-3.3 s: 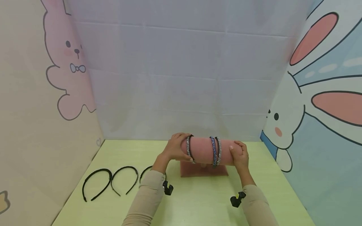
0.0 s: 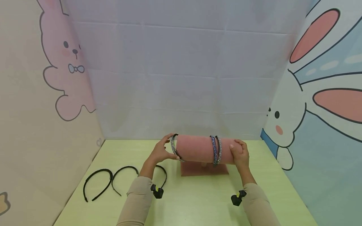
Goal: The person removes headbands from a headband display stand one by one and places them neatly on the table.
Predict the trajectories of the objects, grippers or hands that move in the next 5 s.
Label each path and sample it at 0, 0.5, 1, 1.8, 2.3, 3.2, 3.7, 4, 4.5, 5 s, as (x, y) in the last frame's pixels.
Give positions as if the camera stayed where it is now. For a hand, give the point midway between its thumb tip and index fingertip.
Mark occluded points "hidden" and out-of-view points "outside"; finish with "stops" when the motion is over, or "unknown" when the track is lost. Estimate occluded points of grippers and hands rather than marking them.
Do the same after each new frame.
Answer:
silver rhinestone headband: (174, 148) (172, 149) (169, 154) (166, 169) (161, 174) (147, 185) (131, 194) (120, 201) (107, 207) (102, 209)
left hand: (175, 146) (172, 147) (169, 151) (168, 163) (163, 168) (148, 178) (130, 184) (119, 190) (105, 196) (102, 197)

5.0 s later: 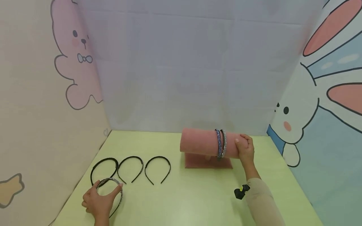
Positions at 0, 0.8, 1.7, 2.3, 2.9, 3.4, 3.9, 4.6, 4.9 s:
silver rhinestone headband: (109, 195) (98, 205) (96, 202) (95, 199) stops
left hand: (108, 183) (98, 193) (99, 192) (98, 189) (95, 187) (100, 184) (113, 180) (125, 172) (132, 168)

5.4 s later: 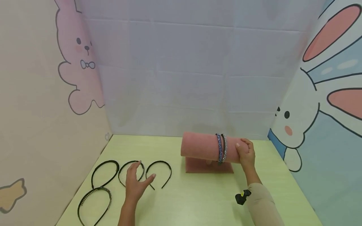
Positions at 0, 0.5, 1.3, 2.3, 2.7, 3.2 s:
left hand: (147, 168) (161, 165) (176, 155) (194, 141) (201, 138) (212, 138)

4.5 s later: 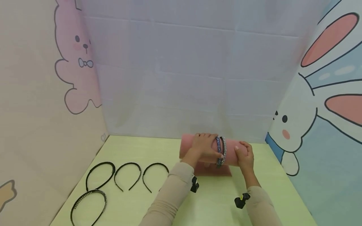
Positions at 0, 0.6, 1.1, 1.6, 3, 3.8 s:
blue rhinestone headband: (219, 150) (218, 150) (212, 150) (208, 150) (206, 149) (200, 149)
left hand: (219, 144) (219, 145) (214, 145) (210, 145) (208, 146) (203, 146)

